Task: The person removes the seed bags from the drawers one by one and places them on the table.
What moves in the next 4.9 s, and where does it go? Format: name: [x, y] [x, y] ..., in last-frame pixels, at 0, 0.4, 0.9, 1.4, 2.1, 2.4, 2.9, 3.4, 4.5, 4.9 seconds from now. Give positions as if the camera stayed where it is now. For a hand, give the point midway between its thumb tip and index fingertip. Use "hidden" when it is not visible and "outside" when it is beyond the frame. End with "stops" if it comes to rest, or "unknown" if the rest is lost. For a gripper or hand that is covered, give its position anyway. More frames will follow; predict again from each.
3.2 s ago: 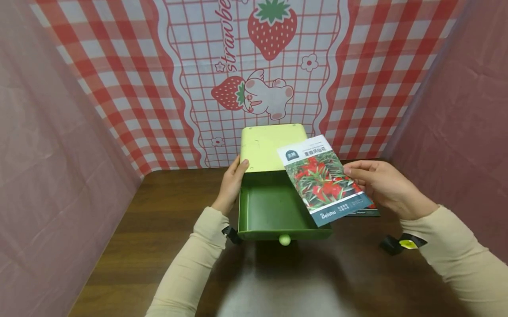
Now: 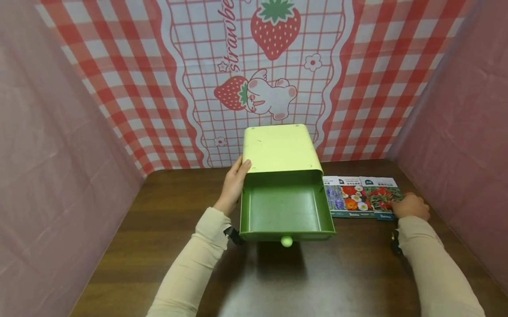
green drawer with round knob: [286, 210] [286, 210] [286, 210] [286, 210] [286, 210] [286, 210] [285, 209] [285, 209] [285, 191] [284, 184]
right hand: [402, 198] [386, 178] [355, 165] [324, 188] [297, 238] [294, 249] [290, 244] [288, 239] [287, 203] [285, 191]

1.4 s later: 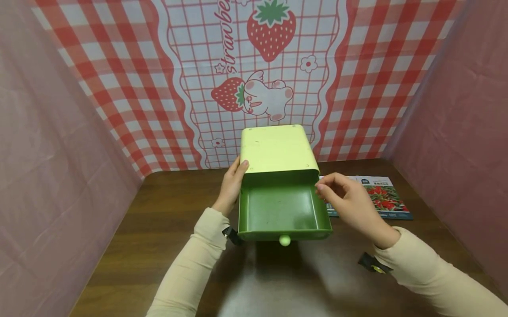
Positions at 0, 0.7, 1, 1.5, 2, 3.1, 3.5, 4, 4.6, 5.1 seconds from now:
green drawer with round knob: [283, 209] [283, 209] [283, 209] [283, 209] [283, 209] [283, 191] [281, 184] [281, 178] stops
right hand: [321, 187] [295, 237] [291, 247] [288, 243] [286, 238] [284, 202] [283, 190] [281, 181] [284, 184] [287, 199]

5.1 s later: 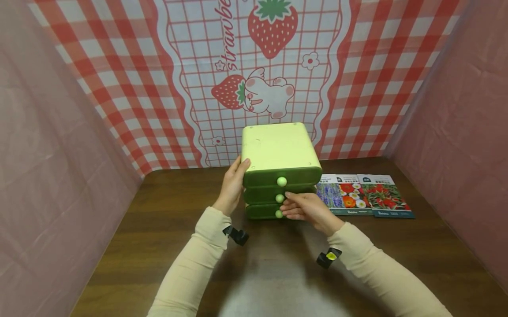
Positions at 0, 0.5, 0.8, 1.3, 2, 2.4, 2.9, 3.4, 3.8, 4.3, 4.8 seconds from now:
green drawer with round knob: [279, 195] [280, 196] [281, 195] [283, 199] [286, 212] [288, 220] [289, 224] stops
right hand: [288, 198] [282, 199] [281, 198] [282, 204] [287, 228] [290, 245] [292, 254] [292, 258] [299, 268] [313, 222] [293, 211]

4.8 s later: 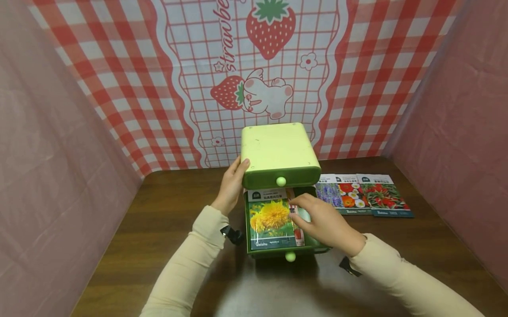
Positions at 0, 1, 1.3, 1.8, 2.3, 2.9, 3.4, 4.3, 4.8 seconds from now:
yellow sunflower seed packet: [271, 219] [269, 219] [268, 219] [269, 219] [270, 219] [271, 219] [278, 215] [307, 229] [342, 214]
right hand: [292, 210] [281, 221] [281, 219] [284, 207] [293, 204] [292, 211] [299, 205] [328, 215] [361, 203]

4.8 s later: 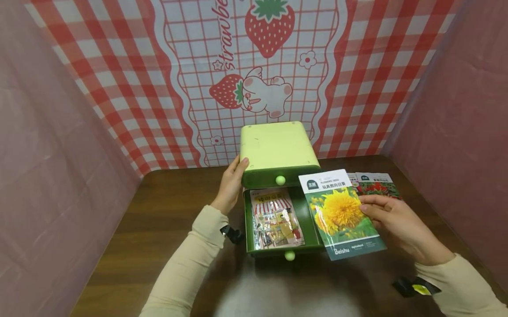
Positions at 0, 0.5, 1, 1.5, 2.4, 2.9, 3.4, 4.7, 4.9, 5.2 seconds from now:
yellow sunflower seed packet: hidden [348, 217] [349, 218] [343, 229] [340, 233] [337, 222] stops

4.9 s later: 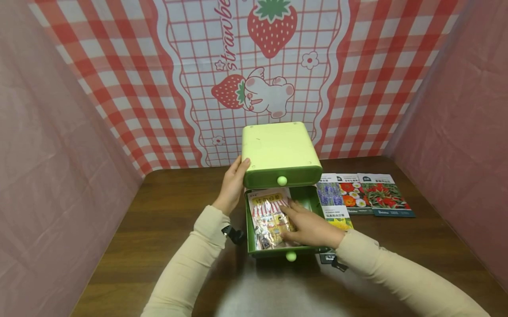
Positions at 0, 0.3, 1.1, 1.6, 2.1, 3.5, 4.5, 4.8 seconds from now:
pink illustrated seed packet: [272, 219] [272, 219] [272, 219] [272, 220] [273, 219] [301, 228] [359, 217] [368, 217]
right hand: [285, 218] [285, 218] [290, 206] [294, 208] [292, 215] [318, 213] [379, 208] [389, 212]

